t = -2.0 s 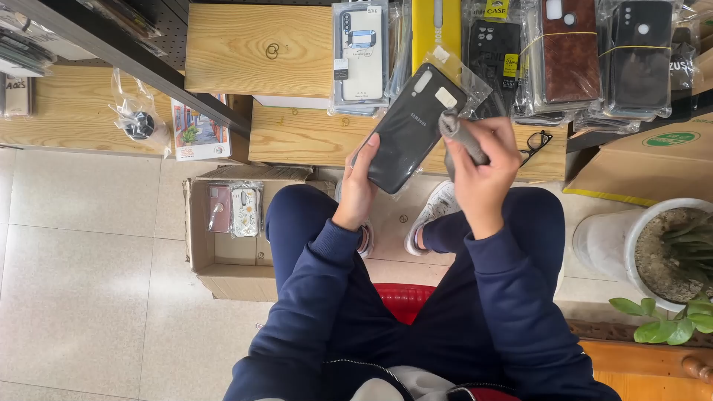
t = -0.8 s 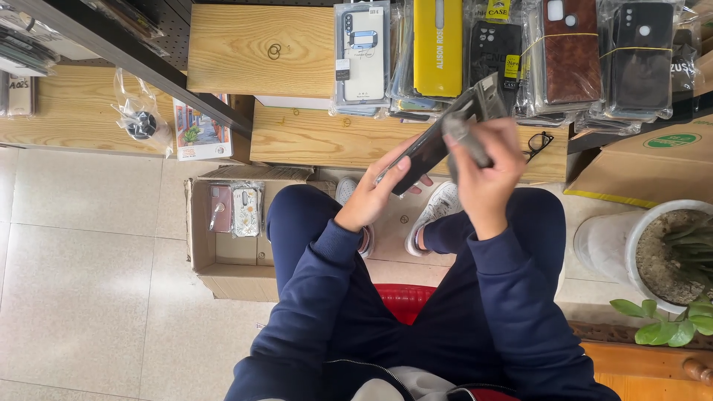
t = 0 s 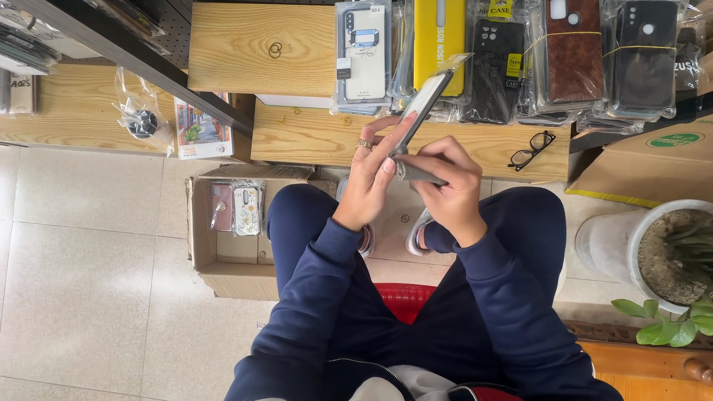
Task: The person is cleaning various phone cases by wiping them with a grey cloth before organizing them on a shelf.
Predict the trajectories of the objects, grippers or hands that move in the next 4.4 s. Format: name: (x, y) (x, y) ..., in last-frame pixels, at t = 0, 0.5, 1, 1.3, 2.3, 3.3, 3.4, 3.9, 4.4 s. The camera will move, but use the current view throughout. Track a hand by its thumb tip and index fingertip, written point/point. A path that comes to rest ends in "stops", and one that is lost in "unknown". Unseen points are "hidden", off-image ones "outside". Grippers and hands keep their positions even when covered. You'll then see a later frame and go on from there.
black phone case in clear plastic sleeve: (421, 115) (410, 119) (430, 142) (412, 122) (397, 119) (419, 131) (413, 122) (431, 134) (444, 134)
rolled grey cloth: (421, 173) (428, 167) (458, 143) (426, 160) (431, 158) (461, 139) (430, 159) (462, 143) (493, 135)
left hand: (390, 159)/(412, 118) (411, 166)/(408, 111) (403, 164)/(426, 138) (388, 139)/(406, 137) (363, 127)/(378, 125) (394, 144)/(414, 151) (386, 142)/(409, 133) (407, 158)/(423, 131) (408, 164)/(438, 132)
right hand: (411, 162)/(404, 158) (410, 158)/(413, 154) (442, 134)/(449, 132) (418, 152)/(416, 144) (415, 153)/(417, 147) (447, 131)/(453, 127) (418, 154)/(417, 146) (448, 135)/(454, 131) (485, 121)/(489, 114)

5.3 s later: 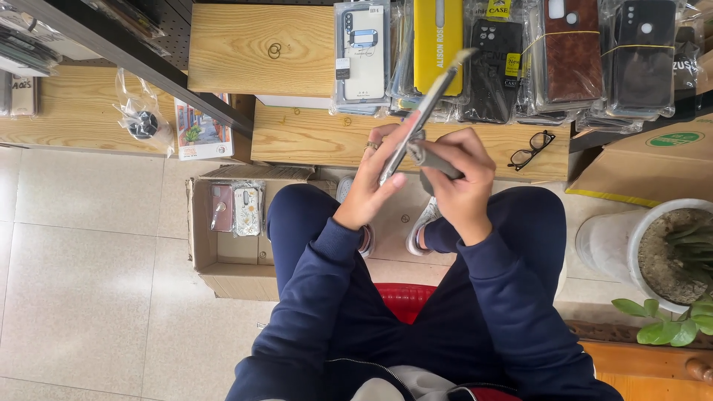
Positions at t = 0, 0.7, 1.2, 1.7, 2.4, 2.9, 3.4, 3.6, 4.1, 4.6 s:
black phone case in clear plastic sleeve: (421, 120) (404, 114) (408, 123) (393, 113) (424, 128) (431, 129) (436, 147) (428, 125) (443, 148) (403, 115)
rolled grey cloth: (435, 163) (453, 149) (453, 147) (414, 171) (446, 148) (426, 163) (482, 135) (419, 167) (502, 129) (433, 155)
left hand: (408, 175)/(417, 120) (380, 136)/(373, 106) (373, 137)/(379, 126) (361, 134)/(372, 124) (396, 150)/(409, 129) (422, 177)/(433, 156) (417, 176)/(438, 140) (409, 167)/(418, 123) (418, 180)/(437, 147) (384, 161)/(380, 136)
right hand: (424, 148)/(423, 143) (438, 138)/(443, 131) (438, 138)/(442, 132) (401, 162)/(396, 156) (431, 142)/(435, 131) (413, 156)/(411, 146) (472, 119)/(477, 112) (411, 161)/(405, 152) (493, 115)/(500, 108) (421, 147)/(419, 140)

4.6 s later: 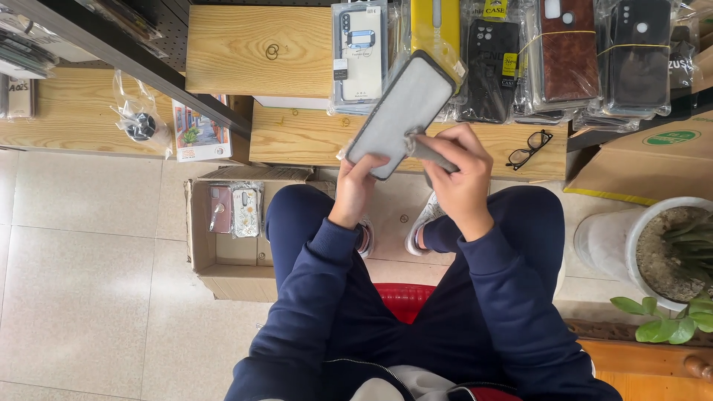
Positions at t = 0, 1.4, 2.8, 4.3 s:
black phone case in clear plastic sleeve: (401, 115) (391, 112) (427, 139) (421, 129)
rolled grey cloth: (431, 154) (413, 169) (459, 142) (458, 140)
left hand: (382, 160)/(379, 135) (368, 154)/(374, 136) (410, 173)/(422, 134) (404, 166)/(406, 122)
right hand: (419, 146)/(416, 139) (401, 160)/(395, 155) (450, 138)/(452, 124) (448, 135)/(448, 126)

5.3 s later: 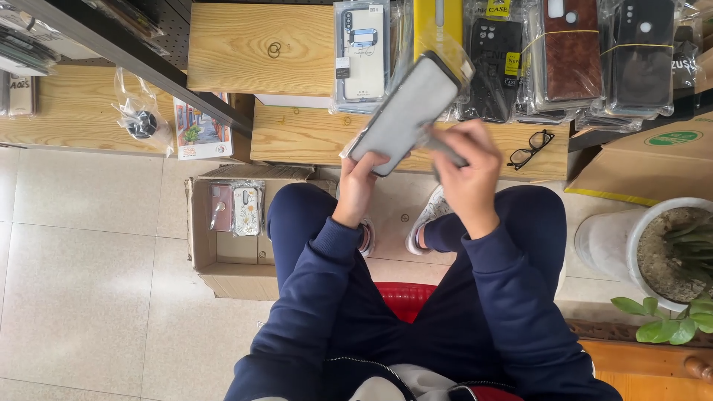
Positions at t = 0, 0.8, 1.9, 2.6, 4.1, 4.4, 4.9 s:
black phone case in clear plastic sleeve: (404, 114) (419, 130) (428, 122) (420, 120) (428, 130) (405, 117) (407, 118)
rolled grey cloth: (443, 148) (488, 129) (430, 155) (478, 133) (486, 130) (444, 144) (440, 145)
left hand: (395, 157)/(389, 125) (411, 167)/(418, 135) (407, 174)/(415, 135) (373, 163)/(380, 149) (407, 153)/(401, 115) (393, 139)/(387, 105) (392, 140)/(388, 104)
right hand: (432, 142)/(428, 133) (480, 117)/(483, 109) (428, 151)/(419, 136) (472, 123)/(471, 113) (476, 117)/(479, 109) (431, 139)/(431, 128) (428, 139)/(428, 126)

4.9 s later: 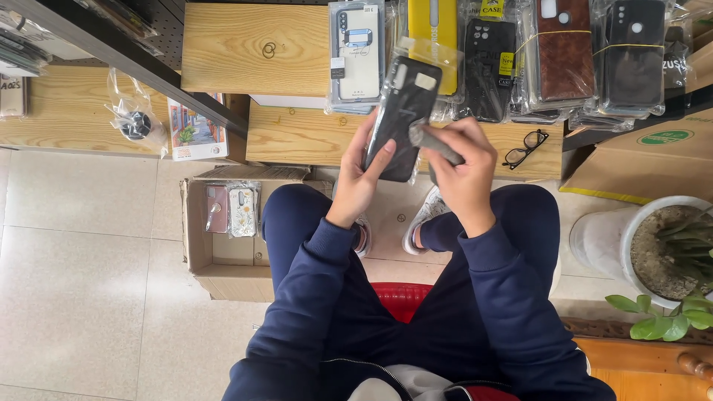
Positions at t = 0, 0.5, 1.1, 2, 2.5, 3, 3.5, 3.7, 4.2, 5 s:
black phone case in clear plastic sleeve: (402, 118) (417, 127) (429, 143) (418, 132) (380, 113) (392, 122) (415, 135) (411, 132) (426, 150) (408, 126)
rolled grey cloth: (436, 145) (451, 138) (466, 134) (400, 176) (399, 175) (432, 155) (471, 132) (457, 135) (483, 126) (449, 138)
left hand: (387, 140)/(383, 105) (401, 146)/(402, 111) (418, 165)/(425, 130) (357, 137)/(409, 120) (359, 129)/(354, 107) (368, 128)/(371, 108) (391, 139)/(395, 117) (392, 139)/(393, 112) (414, 154)/(423, 127) (384, 132)/(385, 106)
right hand: (423, 139)/(423, 127) (439, 129)/(441, 119) (458, 125)/(461, 115) (391, 170)/(379, 162) (395, 168)/(381, 164) (420, 147)/(416, 140) (459, 121)/(462, 114) (446, 127)/(450, 119) (473, 114)/(481, 105) (438, 133)/(440, 127)

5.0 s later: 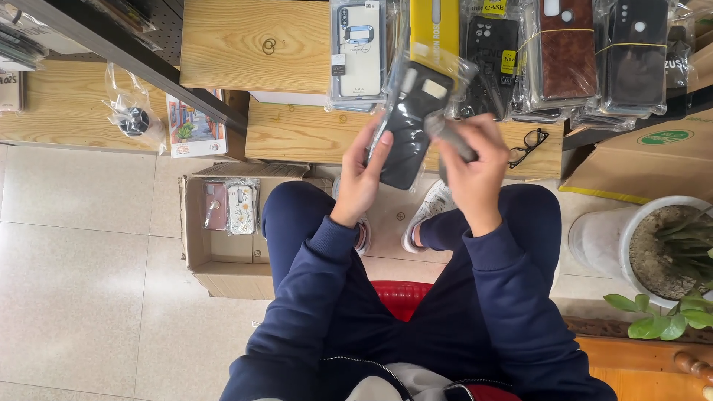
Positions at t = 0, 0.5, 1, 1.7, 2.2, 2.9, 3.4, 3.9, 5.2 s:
black phone case in clear plastic sleeve: (409, 125) (422, 138) (430, 139) (428, 150) (391, 114) (380, 107) (420, 131) (285, 49) (255, 167)
rolled grey cloth: (450, 137) (450, 140) (442, 149) (467, 132) (429, 152) (423, 155) (444, 149) (493, 126) (479, 119)
left hand: (385, 131)/(386, 105) (408, 143)/(414, 115) (415, 173)/(422, 139) (414, 176)/(426, 138) (380, 134)/(369, 102) (355, 124)/(360, 96) (385, 142)/(419, 120) (279, 81)/(264, 67) (240, 183)/(246, 184)
right hand: (439, 132)/(442, 126) (439, 133)/(440, 122) (428, 139)/(428, 128) (457, 121)/(463, 111) (417, 148)/(415, 141) (411, 148)/(407, 140) (438, 142)/(434, 132) (483, 111)/(487, 110) (465, 105)/(473, 104)

